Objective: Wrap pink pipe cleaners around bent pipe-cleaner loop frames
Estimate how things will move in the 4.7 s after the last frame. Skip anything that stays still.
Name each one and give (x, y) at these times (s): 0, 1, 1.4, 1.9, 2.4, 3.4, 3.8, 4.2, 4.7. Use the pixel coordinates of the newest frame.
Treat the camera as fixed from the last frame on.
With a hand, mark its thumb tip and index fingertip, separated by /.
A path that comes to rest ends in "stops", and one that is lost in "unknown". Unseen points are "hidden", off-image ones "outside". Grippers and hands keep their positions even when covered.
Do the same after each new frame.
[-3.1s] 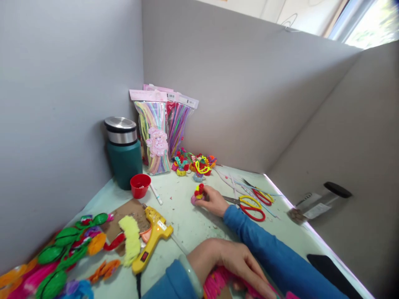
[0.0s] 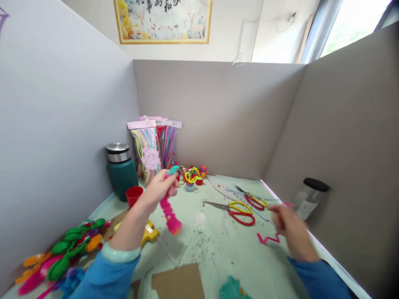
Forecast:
pink pipe-cleaner bundle with teal loop: (168, 208) (202, 240) (205, 245) (206, 234) (206, 242) (210, 237) (198, 246) (162, 243) (104, 209)
pink pipe cleaner: hidden hidden hidden (232, 211) (231, 214) (223, 232) (238, 221) (244, 226) (264, 225)
left hand: (181, 178)/(179, 184) (218, 219)/(219, 230) (221, 225)/(222, 237) (220, 224)/(221, 229) (217, 218)/(220, 213) (216, 211)/(214, 222) (222, 223)/(212, 235) (202, 222)/(190, 232) (124, 210)/(117, 207)

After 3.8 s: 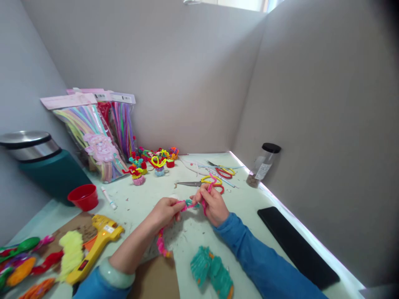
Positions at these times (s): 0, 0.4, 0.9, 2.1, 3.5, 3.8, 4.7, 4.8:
pink pipe-cleaner bundle with teal loop: (162, 234) (107, 245) (3, 231) (112, 250) stops
pink pipe cleaner: (205, 196) (211, 199) (228, 194) (191, 192) (205, 185) (189, 169) (206, 188) (204, 188)
left hand: (190, 202)/(181, 215) (164, 209)/(153, 222) (40, 226)/(38, 222) (190, 195)/(191, 190) (178, 191)/(179, 193) (176, 189)/(178, 191) (184, 196)/(187, 202) (180, 191)/(182, 198)
right hand: (201, 189)/(201, 192) (212, 177)/(212, 174) (234, 170)/(234, 168) (195, 194)/(191, 195) (219, 180)/(216, 185) (211, 192)/(206, 177) (221, 177)/(220, 179) (222, 177)/(222, 177)

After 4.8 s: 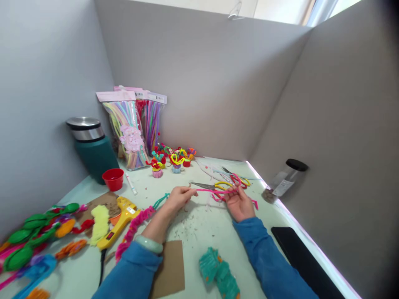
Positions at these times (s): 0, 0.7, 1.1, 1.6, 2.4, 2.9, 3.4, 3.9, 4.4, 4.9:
pink pipe cleaner: (219, 192) (209, 201) (207, 218) (207, 218) (206, 227) (207, 232) (194, 222) (206, 225) (209, 237) (205, 236)
teal pipe-cleaner bundle: (218, 271) (218, 271) (218, 271) (218, 271) (213, 271) (138, 248) (73, 252) stops
left hand: (197, 190)/(197, 197) (187, 182)/(188, 182) (204, 196)/(205, 190) (208, 196)/(207, 191) (206, 196)/(202, 198) (206, 200)/(204, 202) (198, 190)/(202, 191) (206, 195)/(205, 198) (211, 201)/(209, 202) (207, 196)/(205, 197)
right hand: (239, 184)/(239, 185) (231, 185)/(229, 185) (216, 193)/(213, 194) (210, 196)/(210, 201) (215, 288)/(199, 259) (107, 231)/(116, 228) (193, 195)/(190, 193) (211, 197)/(208, 198) (212, 199)/(213, 198) (207, 199)/(207, 196)

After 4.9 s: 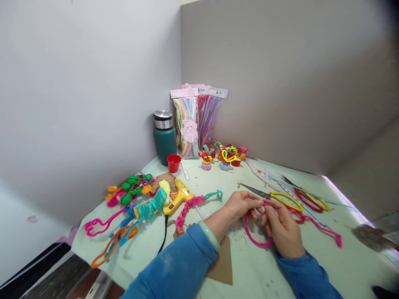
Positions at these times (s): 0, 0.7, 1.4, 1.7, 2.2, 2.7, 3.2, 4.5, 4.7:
pink pipe cleaner: (259, 243) (267, 245) (265, 244) (262, 240) (263, 241) (262, 238) (263, 235) (258, 232) (256, 231)
left hand: (268, 202)/(262, 202) (271, 205)/(271, 209) (274, 210)/(271, 212) (269, 204)/(265, 210) (271, 205)/(265, 211) (269, 205)/(262, 209) (268, 208)/(263, 209) (265, 208)/(261, 211) (263, 207)/(259, 209)

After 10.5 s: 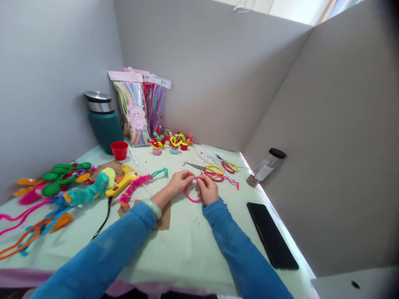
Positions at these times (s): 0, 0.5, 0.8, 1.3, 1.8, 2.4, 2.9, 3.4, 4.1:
pink pipe cleaner: (194, 200) (195, 201) (194, 200) (193, 191) (192, 192) (192, 190) (191, 193) stops

